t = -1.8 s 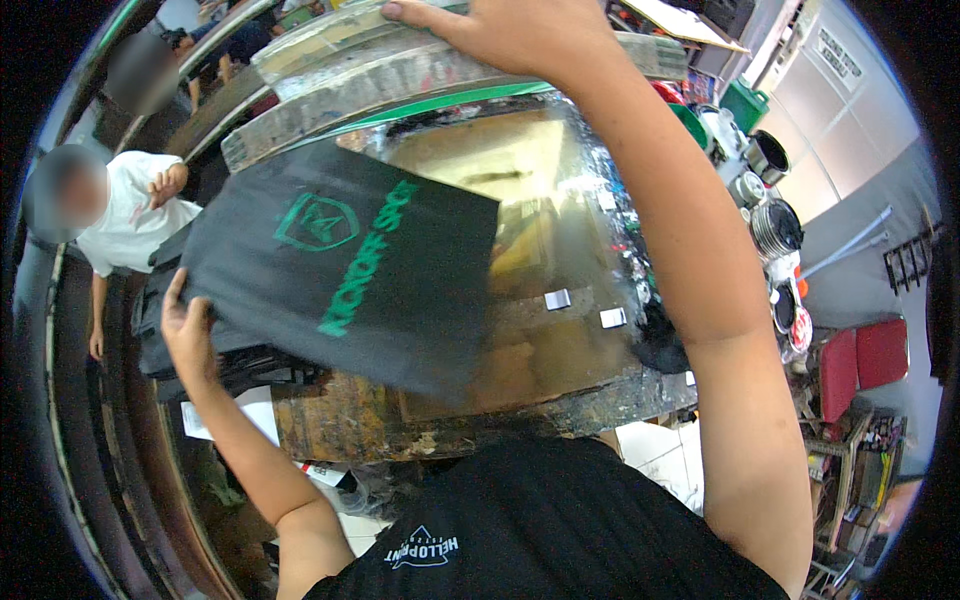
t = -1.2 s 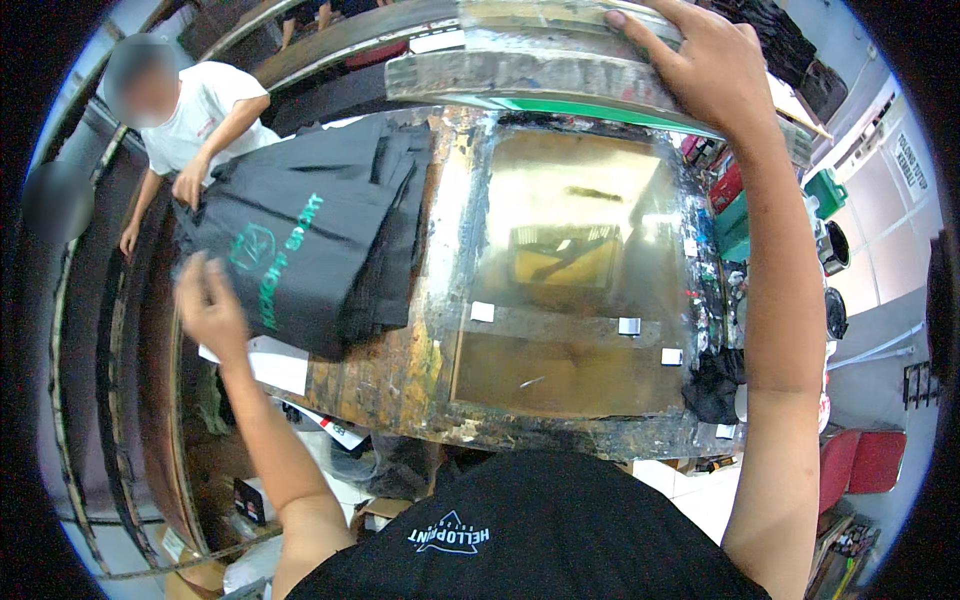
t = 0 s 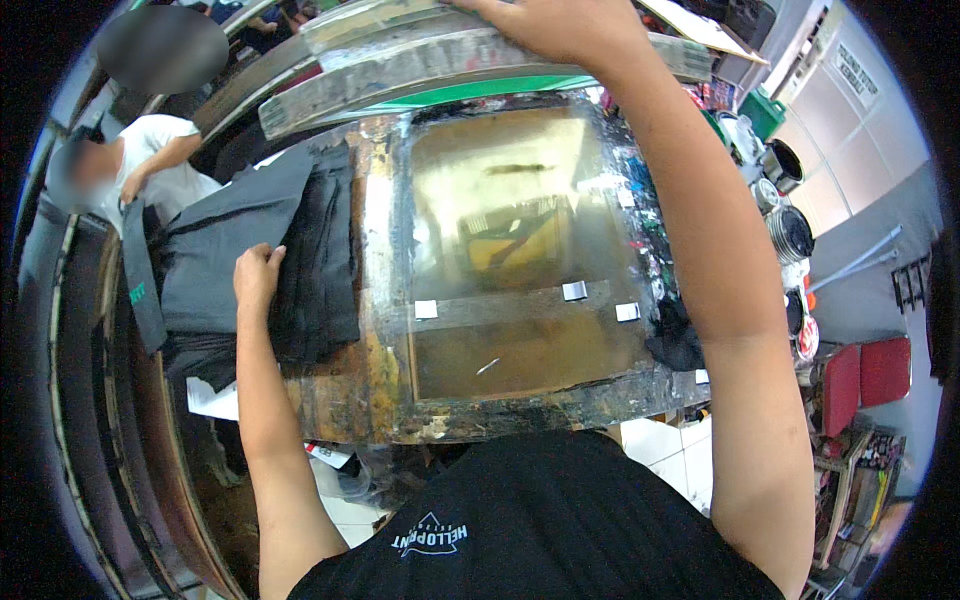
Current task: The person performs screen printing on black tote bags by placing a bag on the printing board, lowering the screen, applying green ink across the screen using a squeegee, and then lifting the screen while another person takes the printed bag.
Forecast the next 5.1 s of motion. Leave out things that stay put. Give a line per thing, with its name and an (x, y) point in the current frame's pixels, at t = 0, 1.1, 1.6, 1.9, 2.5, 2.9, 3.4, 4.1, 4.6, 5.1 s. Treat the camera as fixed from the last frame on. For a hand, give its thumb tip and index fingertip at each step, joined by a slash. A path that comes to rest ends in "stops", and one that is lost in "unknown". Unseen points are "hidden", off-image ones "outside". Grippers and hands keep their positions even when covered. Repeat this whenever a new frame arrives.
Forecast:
black tote bag: (230, 252) (509, 203) (505, 208) (503, 200) (498, 200) (515, 184) (522, 199) (503, 209) stops
wooden squeegee: (427, 27) (420, 9) (417, 11) (408, 12) (427, 11) (413, 9) (422, 8) (414, 33) (427, 24) (430, 27)
left hand: (282, 250)/(271, 257) (541, 213)/(495, 164) (480, 146)/(429, 161) (482, 155)/(456, 156) (481, 155)/(424, 143) (431, 139)/(410, 137) (475, 170)/(417, 155) (359, 233)/(351, 211) (363, 228)/(360, 223) (347, 228)/(347, 205)
right hand: outside outside outside outside outside outside outside outside/(517, 1) outside outside

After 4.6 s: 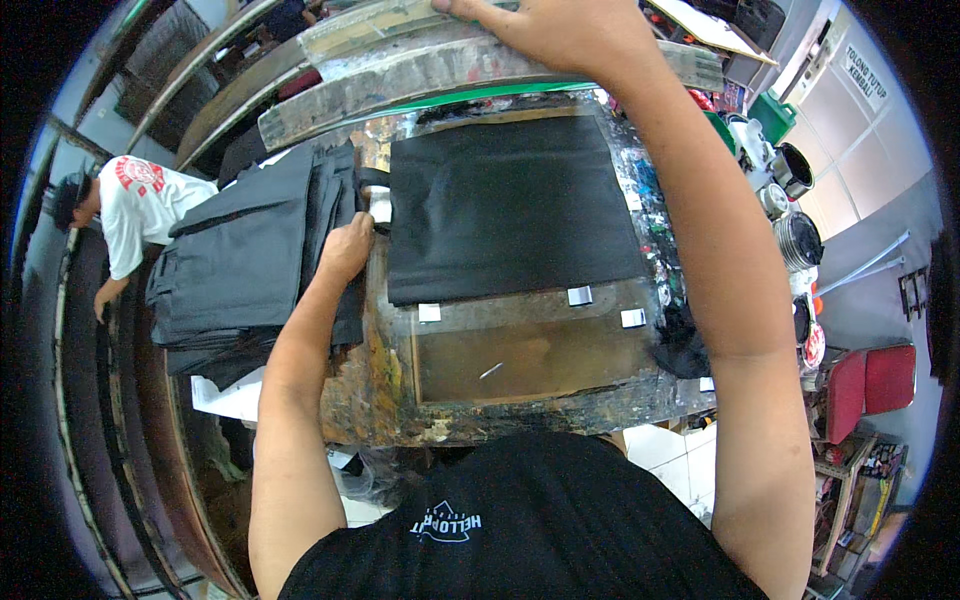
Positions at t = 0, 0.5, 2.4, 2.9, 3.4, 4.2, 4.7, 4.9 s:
black tote bag: (510, 210) (509, 208) (372, 236) stops
wooden printing screen with green ink: (487, 90) (486, 90) (512, 205) stops
wooden squeegee: (427, 24) (430, 27) (493, 218) (501, 257) (486, 116) (487, 109) (487, 134) (493, 168)
left hand: (367, 228)/(364, 223) (351, 228)/(351, 205) (445, 333)/(392, 292) (446, 341)/(388, 300) (444, 355)/(387, 311) (475, 116)/(446, 92) (480, 140)/(442, 136) (485, 174)/(445, 168)
right hand: outside outside (560, 235)/(550, 191) (553, 262)/(541, 237) (519, 120)/(506, 96) (521, 111)/(508, 94) (524, 131)/(514, 121) (533, 167)/(522, 149)

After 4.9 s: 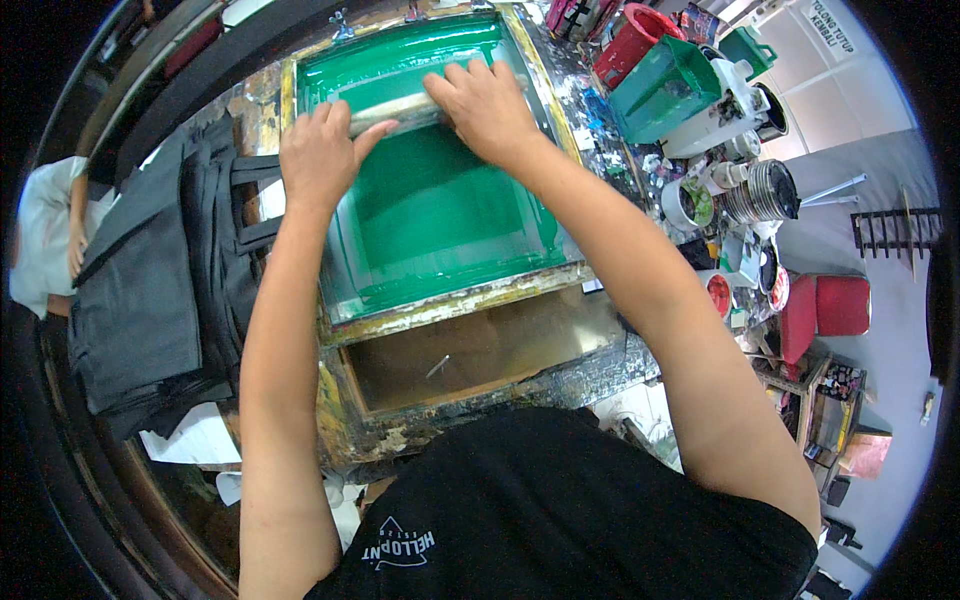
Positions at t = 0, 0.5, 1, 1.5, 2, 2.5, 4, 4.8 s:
black tote bag: (261, 232) (261, 232) (261, 232) (261, 232) (261, 232) (440, 157) hidden hidden
wooden printing screen with green ink: (427, 165) (427, 165) (436, 159) (433, 162) (408, 126) (374, 1) outside (397, 4)
wooden squeegee: (402, 114) (441, 268) (455, 291) (454, 296) (368, 61) outside outside outside
left hand: (392, 125)/(340, 125) (437, 286)/(379, 287) (368, 341)/(309, 308) (352, 344)/(300, 316) (196, 242)/(164, 213) (349, 271)/(296, 278) (258, 372)/(256, 358) (197, 324)/(169, 308)
right hand: (453, 106)/(438, 85) (500, 253)/(488, 240) (506, 310)/(474, 282) (506, 311)/(475, 277) (383, 58)/outside unknown

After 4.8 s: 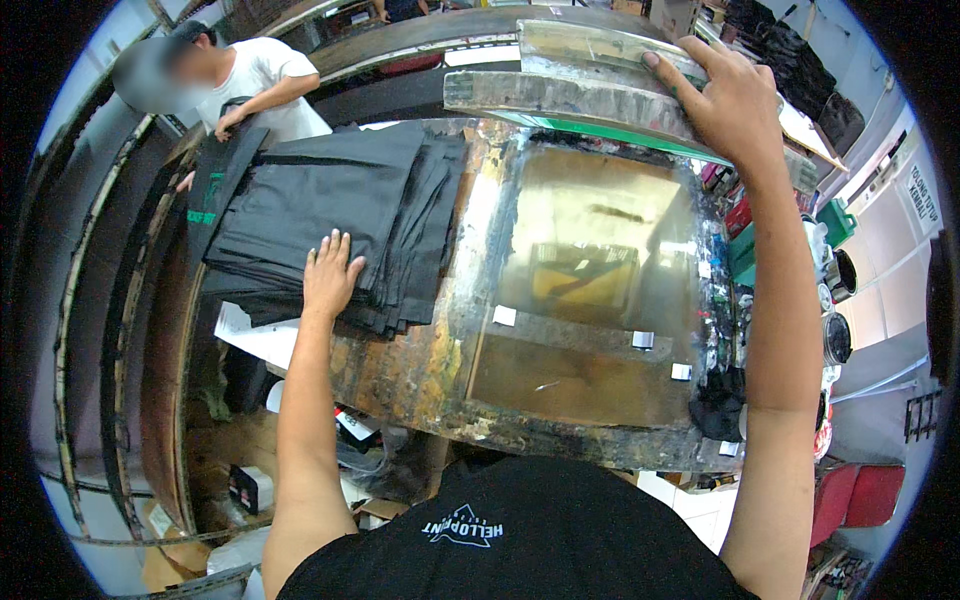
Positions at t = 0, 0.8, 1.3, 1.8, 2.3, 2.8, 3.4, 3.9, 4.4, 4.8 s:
black tote bag: (315, 207) (507, 236) (594, 248) (606, 246) (597, 235) (593, 244) (593, 251) (600, 246) (586, 249) (588, 246)
wooden printing screen with green ink: (622, 127) (636, 135) (648, 124) (655, 119) (649, 124) (663, 133) (649, 121) (644, 124) stops
left hand: (361, 261)/(343, 235) (596, 276)/(584, 270) (595, 193)/(567, 191) (595, 185)/(562, 170) (588, 182)/(572, 187) (578, 178)/(541, 162) (579, 178)/(539, 154) (562, 230)/(543, 195) (464, 178)/(466, 154) (470, 139)/(469, 135)
right hand: (656, 66)/(682, 45) (641, 50)/(679, 67) (639, 47)/(667, 56) (651, 30)/(682, 56) (643, 38)/(677, 57) (652, 54)/(684, 76) (648, 39)/(679, 61) (645, 40)/(683, 72) (646, 51)/(691, 84) (652, 48)/(681, 63)

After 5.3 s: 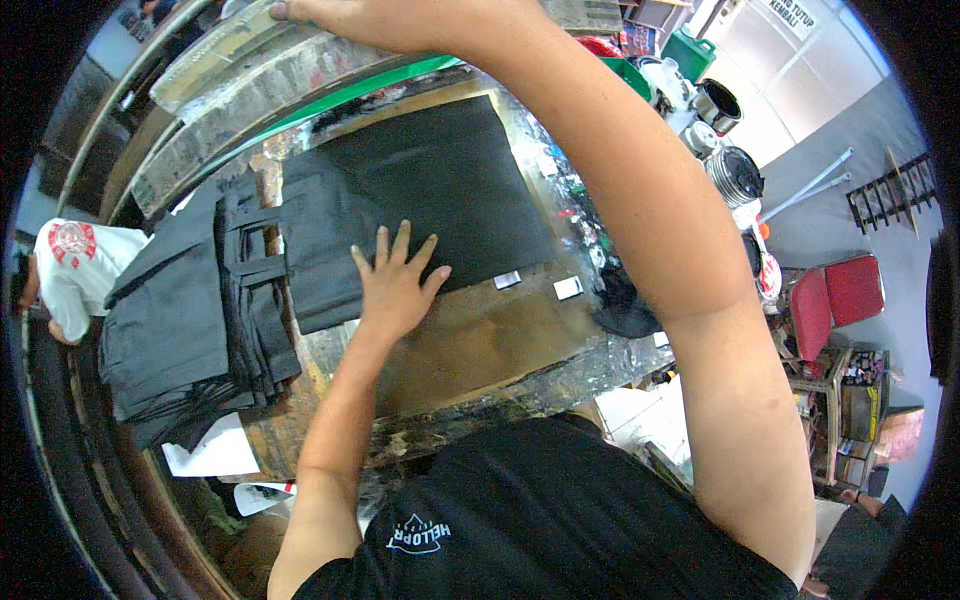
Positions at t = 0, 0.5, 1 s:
left hand: (441, 269)/(427, 233) (477, 256)/(455, 220) (429, 231)/(391, 198)

